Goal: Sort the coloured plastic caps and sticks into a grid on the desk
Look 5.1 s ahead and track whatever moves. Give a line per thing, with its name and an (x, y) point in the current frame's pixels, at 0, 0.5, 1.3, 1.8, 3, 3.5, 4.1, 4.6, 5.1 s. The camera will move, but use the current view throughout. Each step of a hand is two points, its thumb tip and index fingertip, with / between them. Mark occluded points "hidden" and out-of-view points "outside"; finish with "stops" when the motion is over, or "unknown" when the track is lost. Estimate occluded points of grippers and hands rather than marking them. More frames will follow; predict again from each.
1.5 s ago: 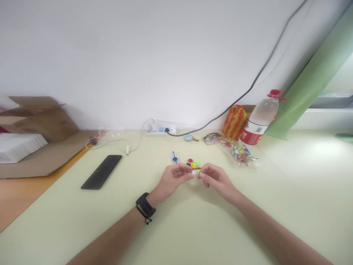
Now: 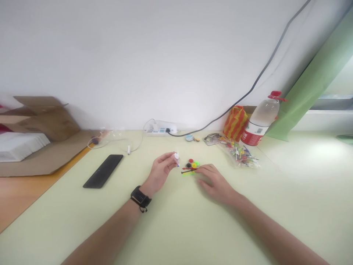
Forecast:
white plastic cap with stick: (176, 156) (159, 150) (162, 152) (162, 151) (166, 156) (168, 160) stops
green plastic stick: (188, 174) (187, 174) (195, 178) (199, 184) (201, 165) (202, 166) (212, 166) (202, 185) (198, 179)
green plastic cap: (197, 164) (197, 164) (197, 164) (197, 164) (197, 164) (197, 164) (208, 164) (197, 189) (190, 177)
left hand: (175, 156)/(176, 154) (158, 150)/(159, 150) (161, 152)/(161, 152) (161, 152)/(161, 152) (165, 154)/(164, 155) (172, 164)/(171, 158) (170, 161)/(170, 153) (196, 198)/(200, 187) (194, 181)/(193, 179)
right hand: (202, 181)/(193, 173) (199, 186)/(190, 182) (205, 182)/(200, 181) (200, 187)/(207, 192) (211, 172)/(204, 171) (211, 173)/(205, 173) (212, 166)/(221, 174) (202, 179)/(218, 183) (203, 172)/(211, 184)

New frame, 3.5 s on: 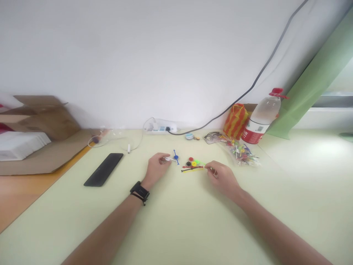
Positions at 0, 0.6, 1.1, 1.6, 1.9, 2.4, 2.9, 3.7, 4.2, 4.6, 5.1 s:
green plastic stick: (202, 164) (212, 164) (202, 184) (198, 177) (197, 173) (194, 171) (190, 176) (194, 179) (194, 184) (192, 178) (194, 171)
green plastic cap: (197, 162) (208, 162) (197, 187) (190, 176) (189, 173) (186, 175) (192, 175) (191, 178) (197, 178) (193, 173) (192, 170)
left hand: (172, 162)/(170, 156) (170, 160)/(169, 152) (196, 196)/(199, 185) (194, 180)/(193, 177) (195, 178)/(193, 173) (196, 179)/(197, 173) (198, 181)/(202, 172) (197, 184)/(201, 178) (198, 181)/(202, 178) (193, 173)/(194, 168) (192, 171)/(193, 167)
right hand: (211, 171)/(205, 171) (212, 164)/(221, 173) (202, 177)/(218, 182) (203, 170)/(211, 183) (205, 171)/(205, 176) (203, 171)/(200, 171) (198, 175)/(198, 174) (200, 175)/(198, 172) (201, 172)/(199, 170) (203, 172)/(198, 164) (202, 173)/(200, 175)

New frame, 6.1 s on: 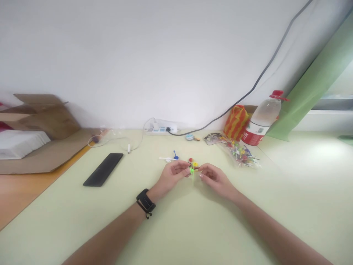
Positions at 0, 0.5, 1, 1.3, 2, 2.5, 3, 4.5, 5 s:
green plastic stick: (192, 172) (196, 173) (195, 174) (195, 174) (197, 181) (195, 174) (196, 177) (193, 172) (195, 173)
green plastic cap: (192, 170) (195, 175) (194, 174) (195, 174) (196, 177) (194, 173) (195, 173) (192, 172) (195, 176)
left hand: (192, 171)/(191, 167) (197, 181)/(197, 174) (196, 177)/(194, 173) (196, 178)/(194, 174) (197, 180)/(196, 176) (195, 177)/(194, 173) (195, 177)/(194, 173) (192, 172)/(192, 172) (195, 177)/(195, 175)
right hand: (200, 175)/(199, 174) (198, 177)/(198, 177) (206, 169)/(219, 190) (206, 165)/(205, 156) (199, 174)/(200, 174) (202, 172)/(200, 158) (201, 172)/(202, 175) (200, 180)/(204, 183) (198, 181)/(194, 174)

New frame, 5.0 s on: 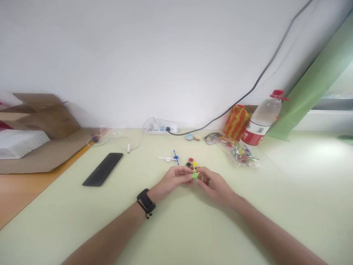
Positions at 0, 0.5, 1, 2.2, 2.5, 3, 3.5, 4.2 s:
green plastic stick: (195, 173) (194, 174) (185, 162) (171, 154) (171, 160) (178, 170) (172, 165) (173, 163)
green plastic cap: (195, 176) (194, 173) (184, 161) (171, 154) (171, 159) (175, 170) (170, 164) (172, 163)
yellow plastic cap: (195, 164) (195, 164) (195, 164) (195, 164) (195, 164) (195, 164) (195, 164) (207, 163)
yellow plastic stick: hidden hidden hidden (198, 171) (201, 167) (206, 162) (201, 166) (211, 165)
left hand: (195, 177)/(195, 175) (194, 174)/(193, 173) (182, 162)/(184, 159) (162, 146)/(172, 150) (176, 155)/(178, 157) (176, 172)/(185, 169) (174, 163)/(174, 162) (187, 179)/(187, 179)
right hand: (198, 181)/(194, 174) (203, 177)/(213, 193) (202, 180)/(193, 171) (207, 170)/(202, 170) (207, 169)/(204, 170) (212, 167)/(207, 166) (211, 171)/(204, 171) (217, 170)/(216, 175)

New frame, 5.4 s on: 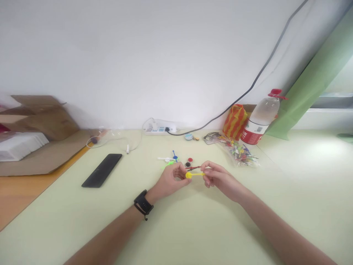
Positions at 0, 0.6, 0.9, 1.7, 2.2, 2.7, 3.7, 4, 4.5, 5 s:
yellow plastic stick: (197, 174) (189, 180) (188, 181) (192, 180) (193, 178) (192, 178) (193, 172) (193, 175) (195, 177) (193, 173)
left hand: (193, 181)/(186, 177) (197, 183)/(198, 179) (198, 184)/(200, 180) (196, 184)/(193, 183) (193, 176)/(192, 170) (192, 174)/(191, 170) (193, 175)/(191, 173) (193, 175)/(191, 172) (194, 178)/(192, 175) (192, 176)/(191, 171)
right hand: (205, 171)/(204, 173) (197, 180)/(199, 180) (197, 180)/(198, 181) (199, 180)/(197, 178) (204, 171)/(199, 170) (199, 180)/(213, 193) (199, 176)/(196, 164) (202, 176)/(198, 178) (200, 174)/(199, 172) (198, 177)/(197, 159)

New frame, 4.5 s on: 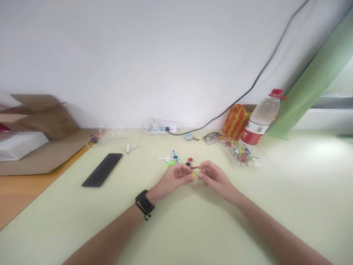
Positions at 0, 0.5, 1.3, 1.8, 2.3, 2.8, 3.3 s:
yellow plastic cap: (195, 176) (192, 172) (195, 175) (193, 172) (195, 173) (195, 174) (213, 166)
yellow plastic stick: (195, 177) (193, 172) (194, 181) (194, 177) (196, 179) (196, 179) (213, 167)
right hand: (200, 173)/(199, 171) (199, 177)/(198, 159) (197, 178)/(195, 174) (202, 172)/(205, 187) (199, 175)/(200, 176) (197, 177)/(197, 181) (217, 167)/(220, 171)

